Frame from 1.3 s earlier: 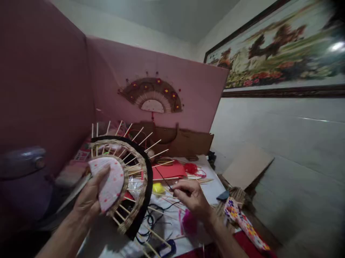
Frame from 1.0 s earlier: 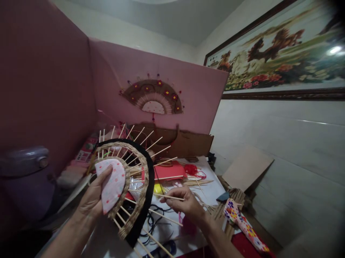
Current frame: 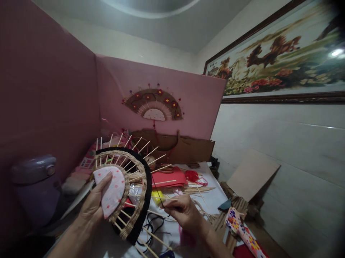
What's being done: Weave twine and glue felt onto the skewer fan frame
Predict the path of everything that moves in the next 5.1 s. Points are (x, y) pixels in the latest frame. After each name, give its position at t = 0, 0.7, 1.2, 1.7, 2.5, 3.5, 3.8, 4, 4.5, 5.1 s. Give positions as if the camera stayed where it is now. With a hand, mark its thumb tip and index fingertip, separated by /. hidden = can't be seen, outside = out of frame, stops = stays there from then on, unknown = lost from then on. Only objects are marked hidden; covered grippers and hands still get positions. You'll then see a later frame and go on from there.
woven skewer fan frame: (123, 187) (120, 177) (114, 178) (119, 179) (126, 180) (138, 181) (137, 183) (135, 183) (133, 180) (143, 179)
black yarn strand: (162, 203) (160, 203) (163, 198) (161, 202) (158, 204) (170, 195) (171, 191) (173, 193) (176, 194) (174, 206)
left hand: (115, 177)/(118, 172) (113, 174)/(113, 171) (106, 174)/(107, 170) unknown
right hand: (165, 209)/(160, 209) (167, 215)/(160, 212) (173, 211)/(163, 205) (167, 212)/(158, 209) (160, 209)/(156, 219) (168, 193)/(167, 194) (172, 190)/(173, 192) (177, 193)/(177, 195) (182, 196)/(179, 198) (177, 207)/(177, 214)

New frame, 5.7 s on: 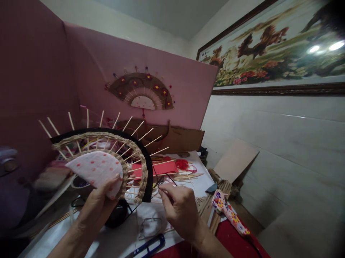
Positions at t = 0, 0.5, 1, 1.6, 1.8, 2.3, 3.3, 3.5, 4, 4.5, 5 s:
woven skewer fan frame: (105, 162) (94, 159) (98, 158) (104, 162) (106, 162) (106, 161) (125, 149) (117, 151) (116, 154) stops
black yarn strand: (158, 184) (165, 174) (163, 176) (157, 181) (156, 184) (155, 185) (162, 177) (158, 179) (156, 184) stops
left hand: (119, 179)/(119, 170) (112, 175)/(113, 166) (114, 176)/(115, 168) (120, 178)/(120, 174) (121, 179)/(121, 174) (118, 178)/(119, 172) (139, 169)/(142, 156) (134, 169)/(137, 158) (131, 175)/(133, 168) stops
right hand: (162, 192)/(157, 194) (168, 180)/(171, 178) (163, 181)/(165, 179) (164, 190)/(157, 193) (159, 191)/(154, 192) (161, 193)/(154, 190) (163, 185)/(160, 176) (161, 189)/(157, 179) (158, 193)/(154, 184) (160, 190)/(162, 176) (159, 191)/(160, 178)

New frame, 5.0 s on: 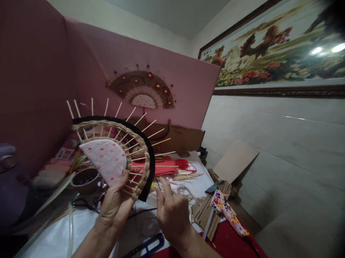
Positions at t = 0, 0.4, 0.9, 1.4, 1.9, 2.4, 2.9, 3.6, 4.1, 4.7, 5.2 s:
woven skewer fan frame: (116, 153) (117, 153) (116, 153) (116, 155) (115, 152) (117, 147) (109, 159) (93, 158) (97, 157) (103, 161) (100, 160)
black yarn strand: (157, 183) (157, 185) (155, 186) (152, 186) (156, 180) (158, 179) (159, 186) (159, 179) (165, 181) (153, 194) (166, 189)
left hand: (130, 173)/(131, 168) (129, 174)/(130, 168) (129, 173)/(129, 169) (129, 172)/(130, 168) (117, 165)/(127, 155) (125, 169)/(134, 157) (126, 178)/(134, 168) (116, 180)/(118, 173) (109, 177)/(113, 167) (114, 180)/(117, 173) (113, 181)/(115, 174)
right hand: (159, 190)/(160, 177) (158, 192)/(158, 178) (156, 196)/(152, 189) (156, 201)/(150, 187) (162, 197)/(155, 181) (161, 196)/(158, 178) (161, 194)/(159, 176) (170, 191)/(161, 183) (173, 187)/(166, 188) (153, 197)/(150, 202) (172, 198)/(166, 201)

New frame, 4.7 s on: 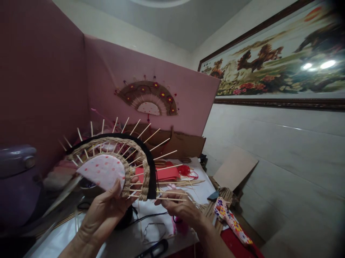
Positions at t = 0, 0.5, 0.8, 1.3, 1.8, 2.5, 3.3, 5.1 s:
woven skewer fan frame: (113, 164) (111, 163) (116, 164) (121, 166) (121, 166) (130, 171) (127, 170) (132, 173)
black yarn strand: (160, 197) (172, 192) (182, 192) (183, 182) (165, 191) (165, 192) (164, 196) (165, 196)
left hand: (123, 183)/(126, 176) (121, 184)/(124, 177) (123, 185)/(126, 179) (126, 187)/(129, 181) (126, 187)/(129, 181) (133, 191)/(134, 186) stops
right hand: (161, 200)/(157, 206) (178, 201)/(173, 204) (189, 199)/(186, 201) (192, 181)/(188, 187) (167, 197)/(165, 197) (166, 194)/(168, 195) (163, 200)/(165, 198) (165, 204)/(166, 201)

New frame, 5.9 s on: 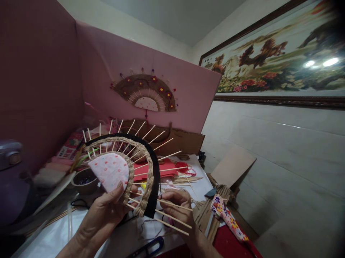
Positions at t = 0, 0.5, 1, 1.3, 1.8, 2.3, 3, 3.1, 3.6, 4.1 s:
woven skewer fan frame: (123, 168) (123, 168) (126, 168) (125, 163) (115, 154) (112, 155) (112, 162) (114, 164) (116, 164) (109, 162)
black yarn strand: (161, 194) (161, 194) (163, 189) (162, 195) (155, 192) (154, 196) (157, 194) (153, 199) (151, 207) (152, 202)
left hand: (127, 187)/(129, 182) (128, 187)/(129, 183) (129, 188)/(131, 184) (126, 184)/(130, 181) (122, 180)/(124, 176) (128, 182)/(131, 181) (116, 183)/(116, 176) (118, 184)/(118, 176) (121, 184)/(121, 179) (116, 182)/(116, 176)
right hand: (161, 204)/(161, 203) (160, 202)/(160, 203) (166, 187)/(168, 196) (169, 187)/(173, 195) (158, 191)/(159, 198) (157, 201)/(151, 202) (161, 203)/(156, 204) (154, 209)/(150, 213) (148, 212)/(156, 226) (157, 214)/(149, 206)

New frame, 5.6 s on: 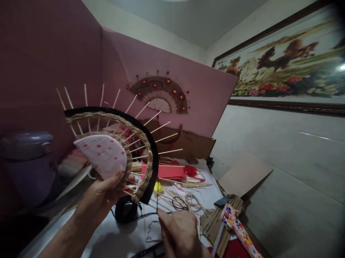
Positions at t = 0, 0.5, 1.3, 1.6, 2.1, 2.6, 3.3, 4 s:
woven skewer fan frame: (115, 149) (121, 153) (119, 160) (116, 158) (116, 158) (117, 157) (121, 161) (114, 158)
black yarn strand: (157, 206) (157, 203) (163, 204) (167, 200) (181, 200) (184, 202) (160, 212) (163, 206)
left hand: (124, 172)/(128, 170) (134, 177)/(138, 174) (141, 184)/(149, 176) (137, 182)/(145, 176) (133, 181)/(139, 172) (133, 183)/(138, 168) (140, 185)/(145, 176) (142, 182)/(152, 175)
right hand: (165, 227)/(158, 210) (161, 224)/(156, 205) (167, 223)/(163, 204) (172, 217)/(169, 202) (193, 214)/(189, 219) (199, 214)/(194, 223) (163, 228)/(155, 227) (167, 218)/(162, 211)

